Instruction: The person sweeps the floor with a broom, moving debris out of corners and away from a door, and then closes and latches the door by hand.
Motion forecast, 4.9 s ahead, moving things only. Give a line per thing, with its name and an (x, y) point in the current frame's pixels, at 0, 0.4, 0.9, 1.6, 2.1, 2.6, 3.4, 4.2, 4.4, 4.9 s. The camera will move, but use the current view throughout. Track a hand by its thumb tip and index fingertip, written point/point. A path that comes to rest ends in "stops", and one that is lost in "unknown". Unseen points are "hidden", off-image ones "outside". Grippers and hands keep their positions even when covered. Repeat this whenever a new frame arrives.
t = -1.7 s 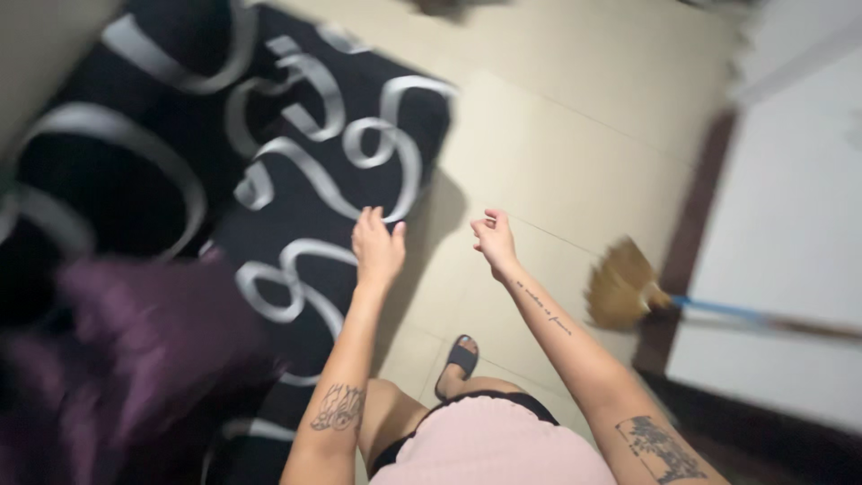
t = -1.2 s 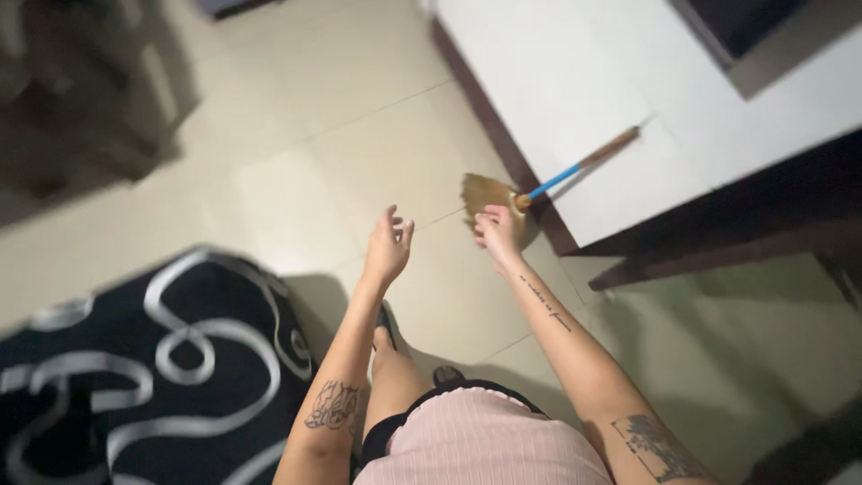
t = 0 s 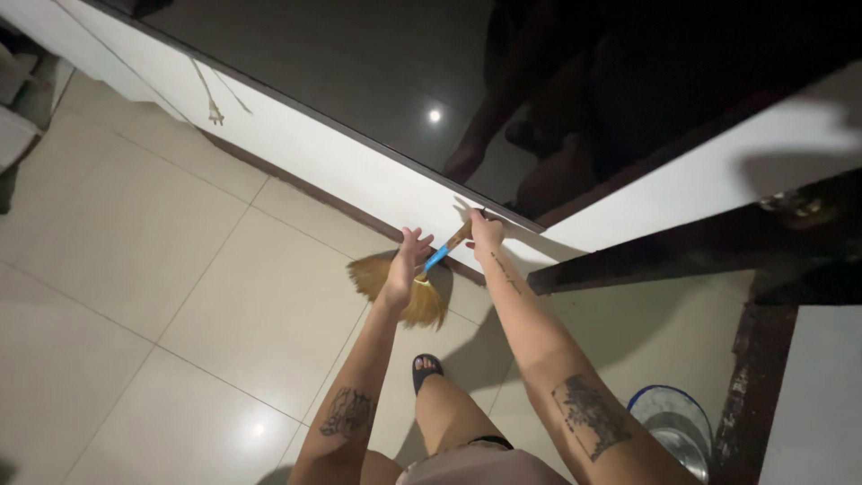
straw broom with blue and wooden handle: (436, 257) (434, 281) (383, 298) outside outside (228, 336) outside (202, 304) (118, 361) (33, 450)
left hand: (404, 229)/(419, 230) (376, 267)/(398, 265) (194, 419)/(241, 390) outside outside outside/(75, 480) outside outside outside outside
right hand: (473, 210)/(474, 220) (457, 274)/(455, 276) (319, 328)/(326, 329) outside outside (126, 384)/(135, 377) outside (36, 396)/(34, 409) outside outside

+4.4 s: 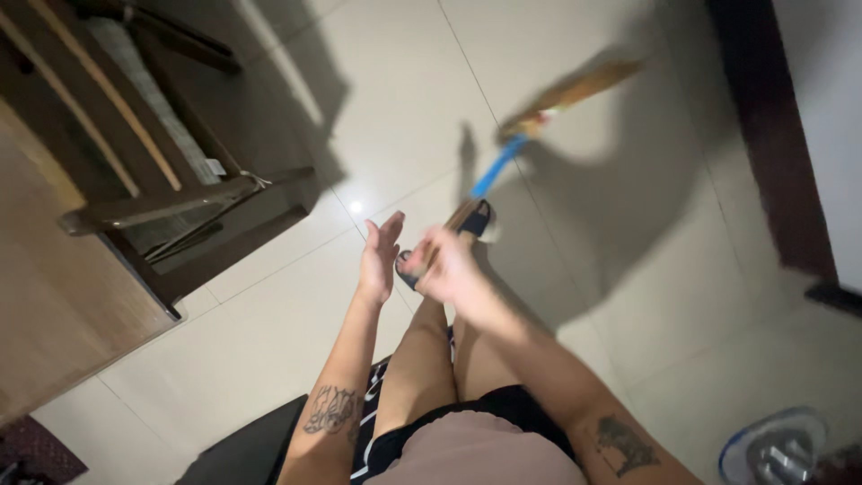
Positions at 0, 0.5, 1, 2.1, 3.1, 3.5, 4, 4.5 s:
straw broom with blue and wooden handle: (498, 164) (357, 166) (561, 174) (178, 46) (641, 112) (672, 48) outside outside
left hand: (365, 222)/(398, 212) (349, 224)/(374, 220) (437, 162)/(458, 171) (128, 70)/(183, 73) (536, 27)/(545, 46) outside outside outside
right hand: (429, 235)/(429, 243) (372, 209)/(381, 214) (572, 224)/(572, 226) (196, 113)/(212, 114) (622, 163)/(621, 169) (586, 57)/(587, 59) outside (584, 31)/(590, 41)

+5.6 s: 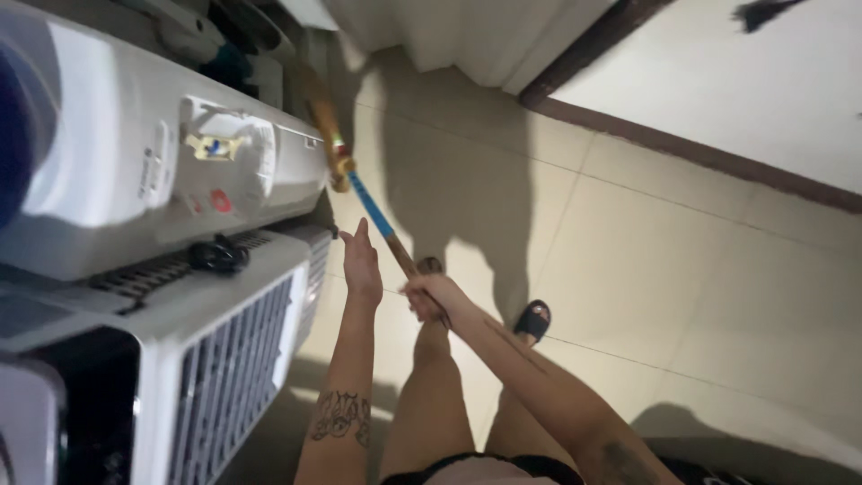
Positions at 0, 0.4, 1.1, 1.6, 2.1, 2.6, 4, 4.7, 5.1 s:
straw broom with blue and wooden handle: (370, 205) (433, 162) (713, 306) (796, 325) (664, 254) (797, 298) (816, 381) outside outside
left hand: (345, 238)/(362, 222) (387, 209)/(397, 205) (654, 281)/(644, 277) (705, 309)/(687, 306) (637, 231)/(621, 238) (765, 279)/(738, 269) outside outside outside
right hand: (405, 288)/(416, 294) (446, 201)/(453, 206) (684, 347)/(691, 357) (696, 341)/(689, 342) (635, 293)/(643, 304) (769, 331)/(776, 343) (813, 341)/(817, 341) outside outside

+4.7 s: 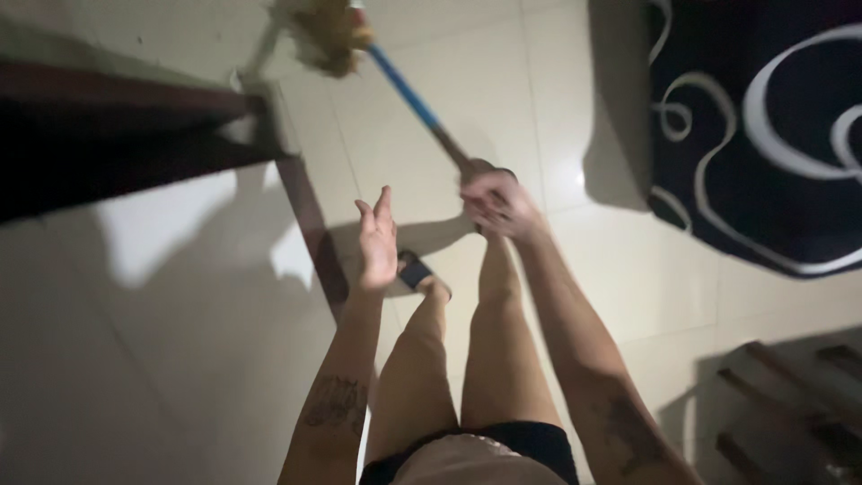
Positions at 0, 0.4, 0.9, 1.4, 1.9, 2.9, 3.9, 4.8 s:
straw broom with blue and wooden handle: (401, 86) outside (375, 21) outside outside outside (63, 68) (135, 84)
dark brown wooden door with round knobs: (108, 108) (108, 108) (108, 108) (108, 108) outside outside stops
left hand: (358, 206)/(391, 187) (416, 118)/(442, 109) (350, 125)/(359, 116) (101, 44)/(126, 27) (72, 36)/(80, 13) (108, 62)/(119, 64) (98, 69)/(117, 78) (144, 72)/(155, 90)
right hand: (473, 189)/(494, 195) (655, 83)/(650, 88) (395, 95)/(402, 95) outside outside outside (118, 47)/(121, 46) (179, 51)/(173, 55)

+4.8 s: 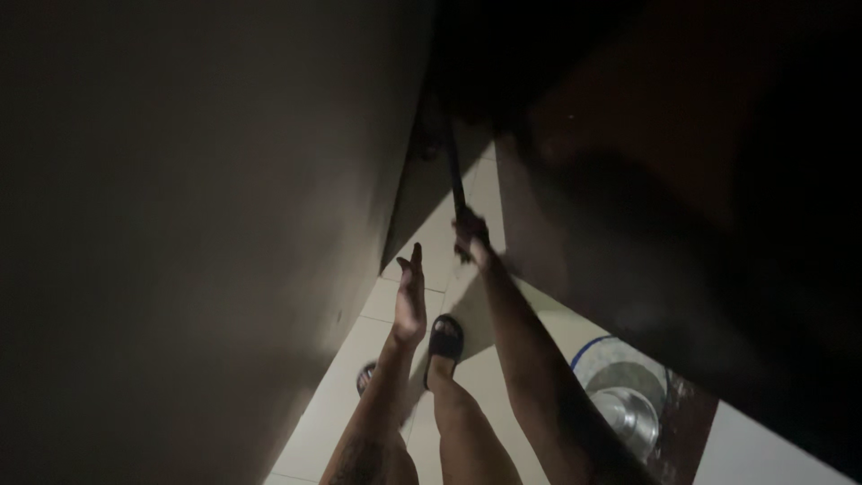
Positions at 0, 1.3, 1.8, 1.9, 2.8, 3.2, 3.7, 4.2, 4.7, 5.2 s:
straw broom with blue and wooden handle: (454, 164) (489, 306) (507, 401) (509, 409) (545, 424) (535, 449) (497, 386) (471, 370) (521, 439) outside
dark brown wooden door with round knobs: (673, 189) (673, 189) (673, 189) (673, 189) (673, 189) (673, 189) (673, 189) (673, 189) (673, 189) (811, 72)
left hand: (401, 287)/(405, 247) (383, 427)/(406, 385) (421, 442)/(442, 407) (422, 443)/(444, 407) (467, 459)/(480, 407) (485, 441)/(509, 388) (431, 444)/(457, 399) (430, 435)/(457, 403) (457, 431)/(486, 404) outside/(753, 271)
right hand: (461, 228)/(463, 215) (499, 380)/(501, 356) (533, 476)/(529, 457) outside/(529, 484) (578, 463)/(562, 450) outside (503, 413)/(506, 418) (477, 426)/(483, 445) (552, 461)/(543, 468) outside

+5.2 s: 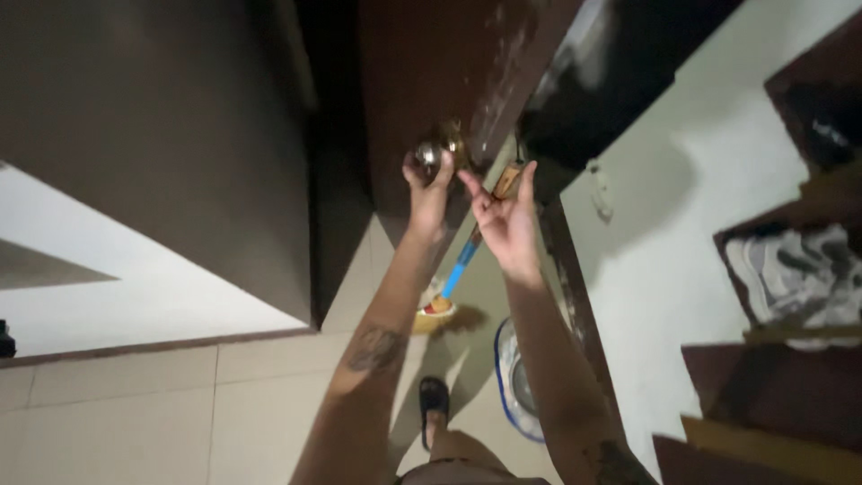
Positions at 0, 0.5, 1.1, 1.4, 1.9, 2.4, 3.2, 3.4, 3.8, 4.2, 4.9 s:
straw broom with blue and wooden handle: (458, 269) (451, 253) (338, 293) (346, 322) (390, 352) (454, 385) (471, 238) (464, 204) (433, 207) (451, 212) (514, 107)
dark brown wooden door with round knobs: (451, 101) (422, 95) (303, 161) (286, 197) (216, 302) stops
left hand: (445, 161)/(414, 155) (406, 152)/(385, 151) (279, 199)/(260, 192) (274, 235)/(260, 229) (383, 360)/(409, 361) (465, 392)/(473, 395) (440, 304)/(449, 303) (429, 275)/(438, 278) (421, 243)/(427, 246) (438, 215)/(438, 224) (483, 139)/(486, 151)
right hand: (534, 171)/(489, 166) (468, 168)/(449, 164) (372, 222)/(354, 227) (362, 279)/(362, 286) (406, 371)/(404, 373) (484, 391)/(489, 395) (500, 267)/(502, 269) (486, 239)/(488, 241) (462, 259)/(466, 260) (486, 219)/(486, 222) (540, 124)/(543, 123)

